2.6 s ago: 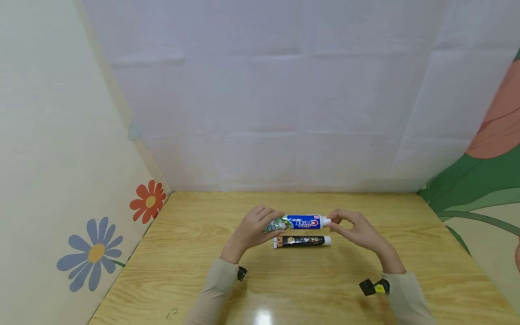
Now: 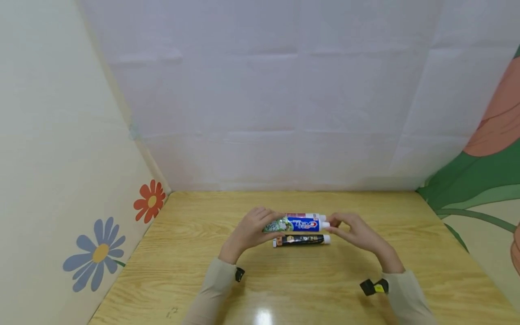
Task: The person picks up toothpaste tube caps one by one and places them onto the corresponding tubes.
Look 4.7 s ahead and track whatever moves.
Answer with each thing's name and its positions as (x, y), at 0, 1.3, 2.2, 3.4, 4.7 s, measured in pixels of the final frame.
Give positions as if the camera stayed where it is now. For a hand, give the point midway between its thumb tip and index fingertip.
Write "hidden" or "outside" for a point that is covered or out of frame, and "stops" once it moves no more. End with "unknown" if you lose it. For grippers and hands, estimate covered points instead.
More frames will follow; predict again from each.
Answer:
blue and green toothpaste tube: (295, 225) (298, 238) (298, 247) (300, 258) (302, 262)
white toothpaste cap: (326, 226) (329, 238) (330, 247) (331, 258) (332, 263)
left hand: (276, 227) (275, 239) (276, 250) (278, 260) (279, 264)
right hand: (317, 229) (321, 240) (323, 249) (323, 260) (325, 265)

